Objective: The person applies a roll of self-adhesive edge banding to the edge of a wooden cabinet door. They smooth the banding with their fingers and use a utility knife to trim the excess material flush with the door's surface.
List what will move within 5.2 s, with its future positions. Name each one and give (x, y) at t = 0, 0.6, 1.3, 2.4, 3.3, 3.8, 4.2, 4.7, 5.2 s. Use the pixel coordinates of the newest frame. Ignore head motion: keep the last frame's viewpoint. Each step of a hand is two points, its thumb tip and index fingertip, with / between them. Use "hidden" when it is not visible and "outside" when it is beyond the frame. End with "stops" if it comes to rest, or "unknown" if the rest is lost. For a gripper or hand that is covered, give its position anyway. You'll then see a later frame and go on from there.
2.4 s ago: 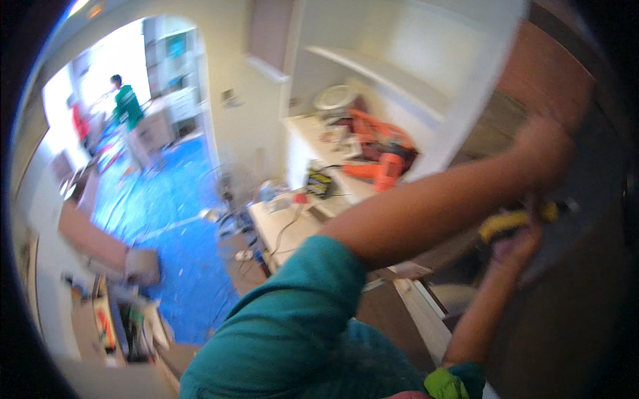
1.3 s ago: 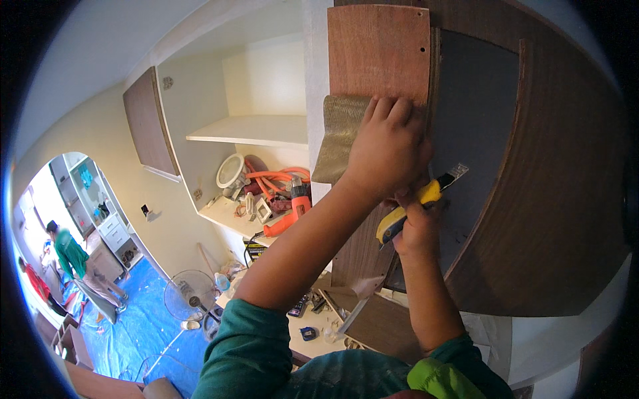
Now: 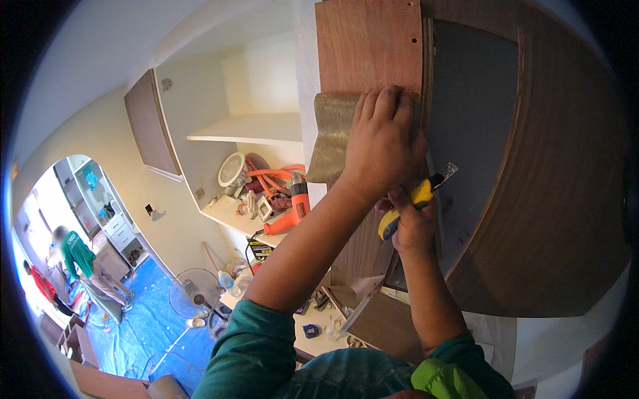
yellow and black utility knife: (415, 199) (416, 204) (413, 198) (435, 195) (406, 77) (478, 103) (417, 66) (358, 77) (427, 84)
flexible wood-grain laminate sheet: (344, 138) (343, 139) (342, 135) (360, 143) (367, 143) stops
left hand: (417, 131)/(410, 94) (418, 138)/(411, 98) (417, 145)/(406, 101) (376, 174)/(378, 162) (384, 179)/(386, 166) (380, 178)/(383, 169) (379, 177)/(383, 169) (391, 180)/(392, 172) (382, 178)/(388, 172)
right hand: (393, 187)/(395, 182) (391, 192)/(394, 188) (390, 189)/(397, 179) (411, 187)/(416, 196) (438, 82)/(406, 61) (500, 104)/(474, 84) (449, 73)/(421, 48) (382, 76)/(357, 64) (456, 84)/(426, 70)

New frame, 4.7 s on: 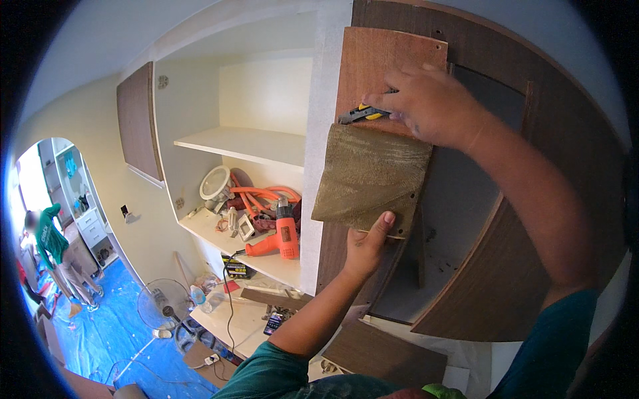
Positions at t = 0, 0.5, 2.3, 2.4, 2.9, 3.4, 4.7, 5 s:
yellow and black utility knife: (371, 111) (436, 126) (431, 126) (440, 126) (513, 155) (463, 193) (427, 191) (427, 192)
flexible wood-grain laminate sheet: (372, 179) (369, 178) (372, 178) (372, 178) (370, 176) (381, 146) (367, 175) (373, 173)
left hand: (389, 215)/(388, 206) (381, 212)/(385, 207) (387, 210)/(390, 208) (386, 211)/(388, 213) (387, 207)/(387, 208) (360, 129)/(371, 109) (345, 112)/(333, 130) (344, 108)/(338, 127)
right hand: (396, 113)/(373, 97) (463, 129)/(438, 112) (460, 130)/(435, 113) (468, 130)/(442, 112) (513, 179)/(512, 147) (442, 185)/(433, 192) (392, 192)/(399, 174) (394, 193)/(400, 180)

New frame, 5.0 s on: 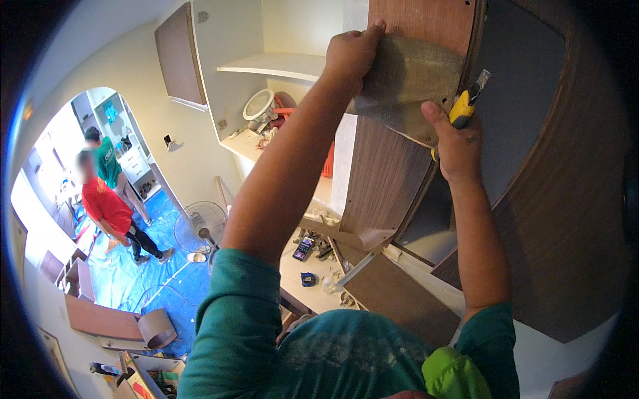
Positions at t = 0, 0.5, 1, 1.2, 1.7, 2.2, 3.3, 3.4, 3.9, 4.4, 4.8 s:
yellow and black utility knife: (461, 110) (475, 118) (487, 117) (488, 121) (459, 32) (389, 25) (390, 29) (398, 28) (498, 40) (503, 129) (469, 147)
flexible wood-grain laminate sheet: (407, 86) (423, 90) (427, 92) (427, 93) (434, 90) (437, 89) (439, 86) (439, 91) (441, 93) (431, 92) (430, 99)
left hand: (379, 23)/(375, 44) (375, 51)/(375, 78) (379, 62)/(384, 84) (379, 64)/(382, 91) (383, 66)/(391, 86) (386, 66)/(392, 84) (389, 67)/(394, 88) (387, 66)/(393, 88) (391, 72)/(396, 95) (383, 62)/(389, 83) (428, 54)/(404, 23)
right hand: (426, 103)/(434, 94) (443, 112)/(450, 111) (454, 118)/(461, 120) (455, 120)/(463, 124) (467, 40)/(472, 32) (400, 27)/(401, 13) (406, 29)/(397, 14) (415, 30)/(404, 15) (511, 45)/(500, 24) (477, 118)/(481, 121) (447, 130)/(451, 131)

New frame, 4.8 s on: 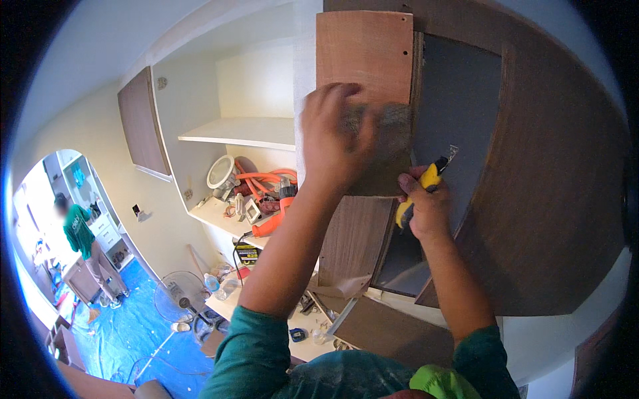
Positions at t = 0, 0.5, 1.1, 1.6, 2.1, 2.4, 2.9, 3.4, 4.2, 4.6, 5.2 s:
yellow and black utility knife: (425, 185) (412, 197) (402, 209) (393, 217) (388, 211) (458, 188) (425, 89) (409, 102) (379, 88) (385, 96) (475, 108)
flexible wood-grain laminate sheet: (381, 152) (334, 146) (330, 146) (325, 146) (326, 141) (331, 136) stops
left hand: (374, 112)/(350, 86) (410, 135)/(399, 102) (404, 147)/(401, 113) (397, 155)/(401, 118) (391, 160)/(398, 122) (394, 160)/(403, 122) (394, 158)/(402, 125) (395, 161)/(402, 126) stops
right hand: (402, 175)/(406, 174) (390, 185)/(396, 190) (373, 202)/(386, 204) (367, 207)/(374, 211) (368, 198)/(370, 200) (466, 167)/(451, 166) (438, 100)/(434, 81) (428, 110)/(418, 95) (401, 93)/(387, 75) (402, 100)/(395, 88) (488, 119)/(481, 97)

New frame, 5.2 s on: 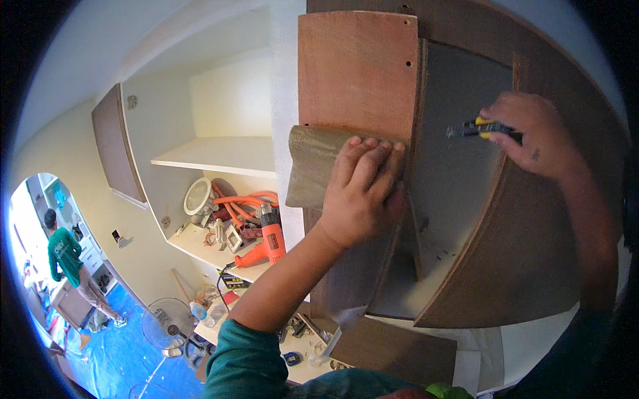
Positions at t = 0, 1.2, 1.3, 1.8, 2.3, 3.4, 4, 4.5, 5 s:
yellow and black utility knife: (483, 128) (457, 106) (459, 105) (478, 128) (413, 125) (349, 109) (453, 131) (473, 163) (420, 167)
flexible wood-grain laminate sheet: (321, 167) (317, 172) (315, 170) (313, 167) (313, 166) (313, 168) (314, 167) (346, 174) (344, 175)
left hand: (398, 189)/(400, 148) (390, 187)/(400, 143) (389, 187)/(400, 144) (381, 186)/(396, 145) (382, 186)/(397, 151) (387, 190)/(398, 152) (390, 192)/(398, 152) (303, 107)/(289, 111) (308, 112)/(310, 127)
right hand: (497, 139)/(491, 115) (467, 120)/(462, 93) (471, 117)/(468, 94) (490, 143)/(487, 117) (434, 136)/(422, 114) (376, 114)/(365, 98) (478, 135)/(459, 114) (446, 160)/(450, 159) (388, 149)/(395, 145)

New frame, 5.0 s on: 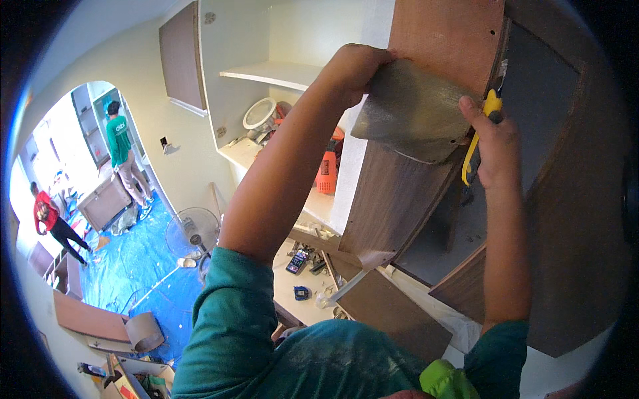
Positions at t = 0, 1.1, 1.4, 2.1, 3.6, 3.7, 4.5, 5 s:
yellow and black utility knife: (485, 125) (495, 125) (496, 126) (443, 42) (406, 58) (406, 59) (485, 47) (403, 60)
flexible wood-grain laminate sheet: (415, 112) (435, 121) (437, 122) (446, 117) (448, 121) stops
left hand: (394, 48)/(392, 63) (399, 75)/(406, 87) (401, 80)/(406, 90) (399, 80)/(414, 93) (400, 83)/(413, 94) (399, 83)/(413, 95) (398, 88)/(414, 104) (399, 91)/(415, 109)
right hand: (462, 97)/(467, 99) (470, 114)/(477, 115) (471, 114)/(477, 113) (453, 50)/(453, 31) (426, 61)/(424, 50) (426, 62)/(424, 50) (505, 55)/(494, 36) (422, 62)/(425, 54)

